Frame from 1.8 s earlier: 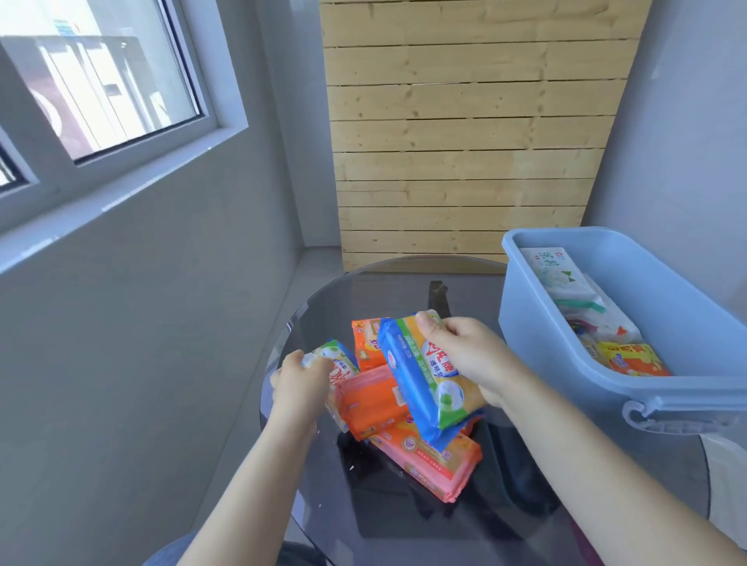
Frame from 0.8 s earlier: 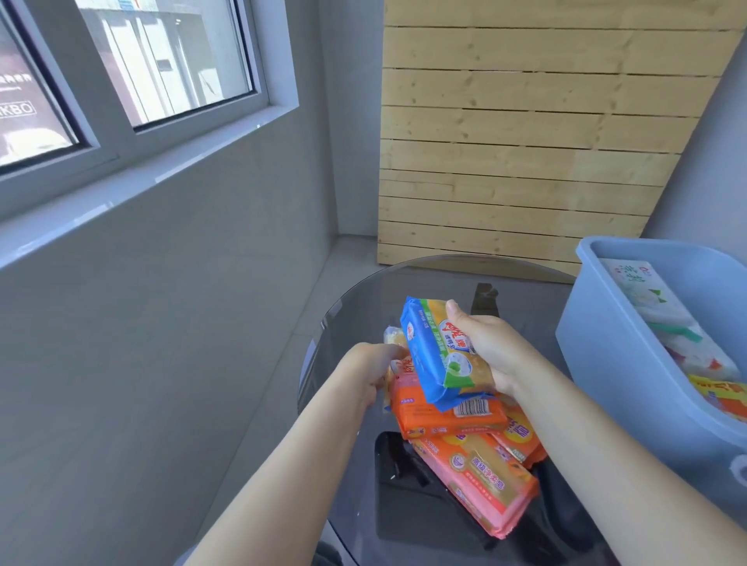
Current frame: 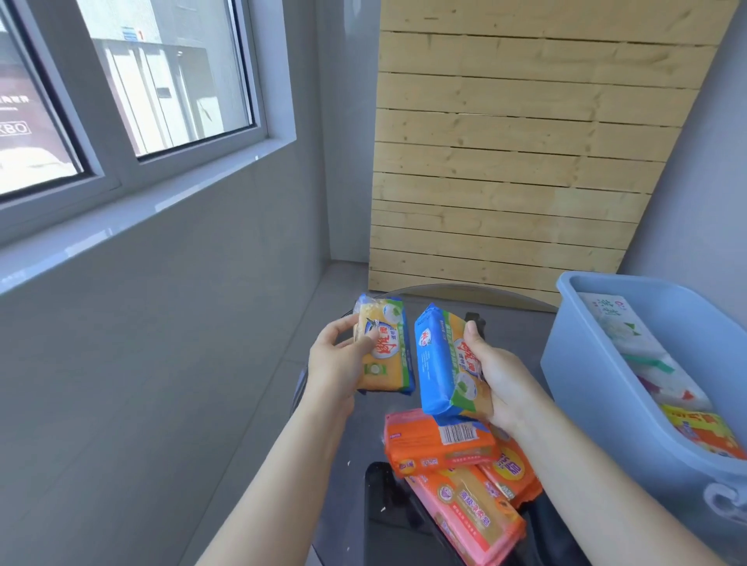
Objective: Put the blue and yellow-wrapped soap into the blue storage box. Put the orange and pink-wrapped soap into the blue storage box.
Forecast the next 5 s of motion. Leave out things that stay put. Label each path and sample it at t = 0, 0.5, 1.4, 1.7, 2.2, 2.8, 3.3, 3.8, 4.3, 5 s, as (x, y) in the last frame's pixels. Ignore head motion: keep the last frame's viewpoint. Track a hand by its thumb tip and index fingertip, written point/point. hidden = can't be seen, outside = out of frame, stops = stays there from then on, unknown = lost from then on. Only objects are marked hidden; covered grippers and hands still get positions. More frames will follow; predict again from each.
blue and yellow-wrapped soap: (452, 364) (463, 346) (720, 287) (671, 305) (666, 314) (668, 322) (684, 323) stops
blue and yellow-wrapped soap: (383, 344) (417, 359) outside (699, 350) (691, 364) (691, 372) (703, 370) stops
orange and pink-wrapped soap: (439, 441) (439, 441) (439, 441) (439, 441) (439, 441) (439, 441) (439, 441) (442, 436) (453, 367) (452, 358)
orange and pink-wrapped soap: (421, 372) (421, 372) (421, 372) (421, 372) (421, 372) (421, 372) (421, 372) (421, 372) (421, 372) (440, 399)
left hand: (379, 329)/(366, 316) (429, 309)/(434, 313) (618, 287)/(589, 285) (608, 343)/(610, 316) (607, 344)/(599, 315) (609, 338)/(587, 315) (478, 364)/(488, 352) (416, 408)/(398, 388) (425, 347)/(421, 348) (435, 349)/(437, 348)
right hand: (459, 322)/(442, 349) (485, 278)/(468, 307) (718, 281)/(709, 298) (672, 297)/(666, 306) (648, 292)/(656, 314) (666, 294)/(674, 285) (567, 390)/(548, 352) (468, 425)/(471, 403) (477, 371)/(491, 341) (457, 356)/(478, 376)

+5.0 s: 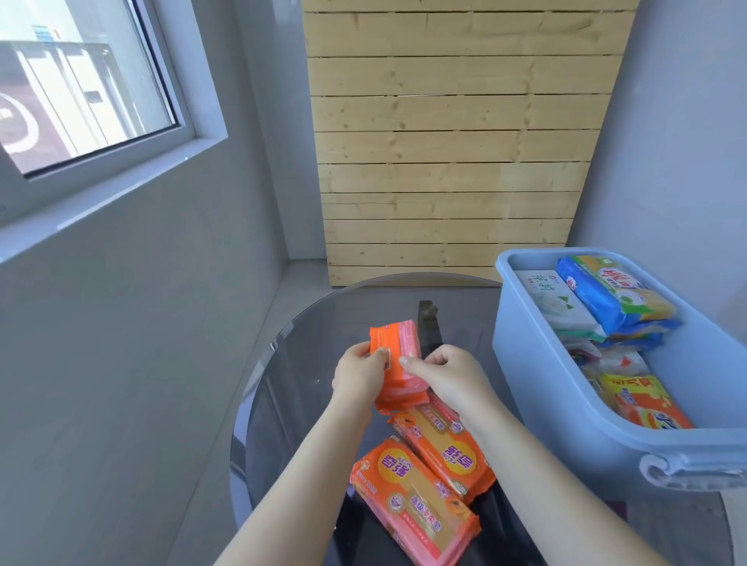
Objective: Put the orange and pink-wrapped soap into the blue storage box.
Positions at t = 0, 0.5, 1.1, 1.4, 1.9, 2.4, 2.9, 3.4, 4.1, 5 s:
orange and pink-wrapped soap: (397, 356) (428, 329) (669, 316) (644, 365) (606, 379) (624, 384) stops
orange and pink-wrapped soap: (399, 394) (418, 380) (620, 369) (585, 375) hidden hidden hidden hidden hidden hidden
orange and pink-wrapped soap: (414, 502) (414, 502) (414, 502) (414, 502) (414, 502) (414, 502) (433, 529) (412, 513) outside outside
orange and pink-wrapped soap: (444, 447) (444, 447) (444, 447) (444, 447) (444, 447) (444, 447) (443, 448) (454, 456) (402, 482) (666, 311)
left hand: (381, 348)/(385, 345) (418, 319)/(409, 310) (560, 325)/(538, 302) (569, 338)/(549, 316) (563, 341)/(550, 310) (508, 359)/(510, 345) (392, 466)/(378, 428) (392, 466)/(360, 429) (383, 476)/(409, 462) (607, 309)/(597, 291)
right hand: (401, 353)/(424, 371) (427, 320)/(429, 313) (650, 287)/(623, 281) (620, 351)/(603, 337) (591, 372)/(585, 396) (587, 337)/(589, 300) (443, 442)/(445, 404) (436, 439)/(451, 448) (407, 453)/(408, 464) (664, 296)/(647, 294)

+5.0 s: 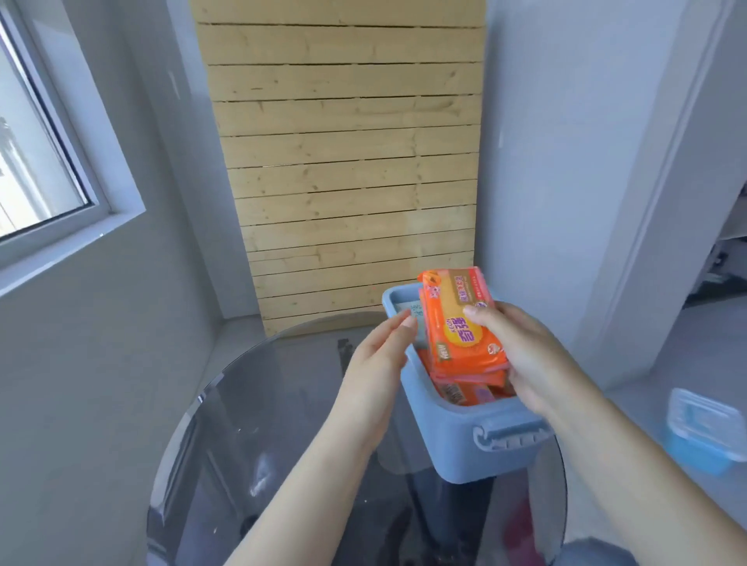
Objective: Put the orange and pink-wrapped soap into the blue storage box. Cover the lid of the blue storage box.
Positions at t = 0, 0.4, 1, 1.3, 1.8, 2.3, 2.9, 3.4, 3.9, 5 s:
blue and yellow-wrapped soap: (464, 307) (464, 307) (464, 307) (464, 307) (464, 307) (344, 333) (304, 349) (309, 355) hidden hidden
orange and pink-wrapped soap: (469, 393) (469, 393) (469, 393) (469, 393) (469, 393) (412, 393) (400, 372) stops
orange and pink-wrapped soap: (469, 371) (541, 374) hidden hidden hidden hidden hidden hidden hidden hidden
orange and pink-wrapped soap: (461, 319) (506, 340) (506, 365) (506, 366) (496, 363) (424, 358) (393, 341) (403, 344) stops
blue plastic storage box: (469, 387) (469, 387) (469, 387) (469, 387) (464, 381) (371, 392) (353, 388) (359, 398) stops
white box lid with handle: (602, 490) (602, 490) (602, 490) (602, 490) (602, 490) (602, 490) (602, 490) (602, 490) (602, 490) (744, 404)
left hand: (419, 323)/(423, 311) (427, 352)/(402, 320) (428, 353)/(402, 321) (424, 356)/(401, 318) (403, 340)/(403, 350) (347, 380)/(348, 391) (362, 373)/(360, 409) (500, 400)/(505, 415) (622, 504)/(632, 516) (717, 437)/(661, 386)
right hand: (459, 308)/(453, 309) (495, 329)/(495, 334) (496, 364)/(483, 317) (500, 362)/(489, 322) (510, 358)/(506, 335) (451, 351)/(476, 314) (416, 318)/(427, 293) (524, 376)/(507, 346) (679, 535)/(662, 518) outside

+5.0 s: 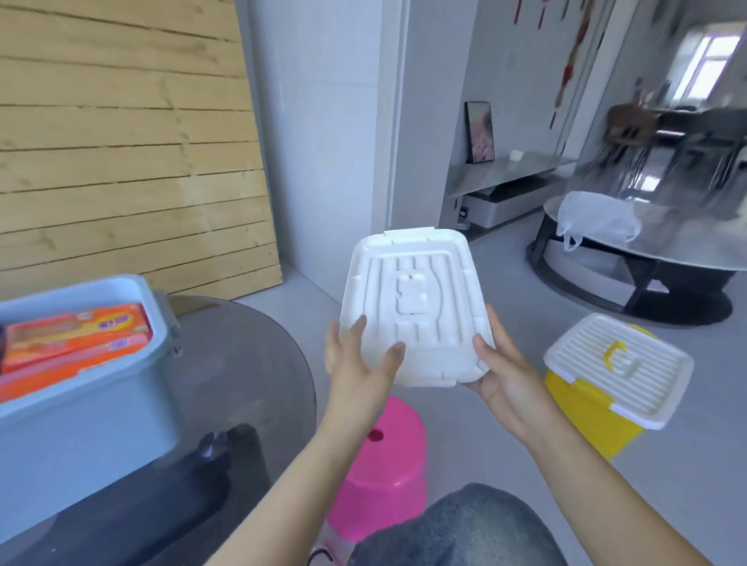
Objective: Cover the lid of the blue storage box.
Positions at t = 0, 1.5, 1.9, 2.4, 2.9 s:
white box lid with handle: (414, 307) outside outside outside (8, 366)
left hand: (397, 339)/(367, 308) outside outside outside outside
right hand: (469, 336)/(469, 298) (50, 253)/(101, 186) (103, 267)/(92, 260) (134, 302)/(145, 300) (131, 307)/(145, 316)

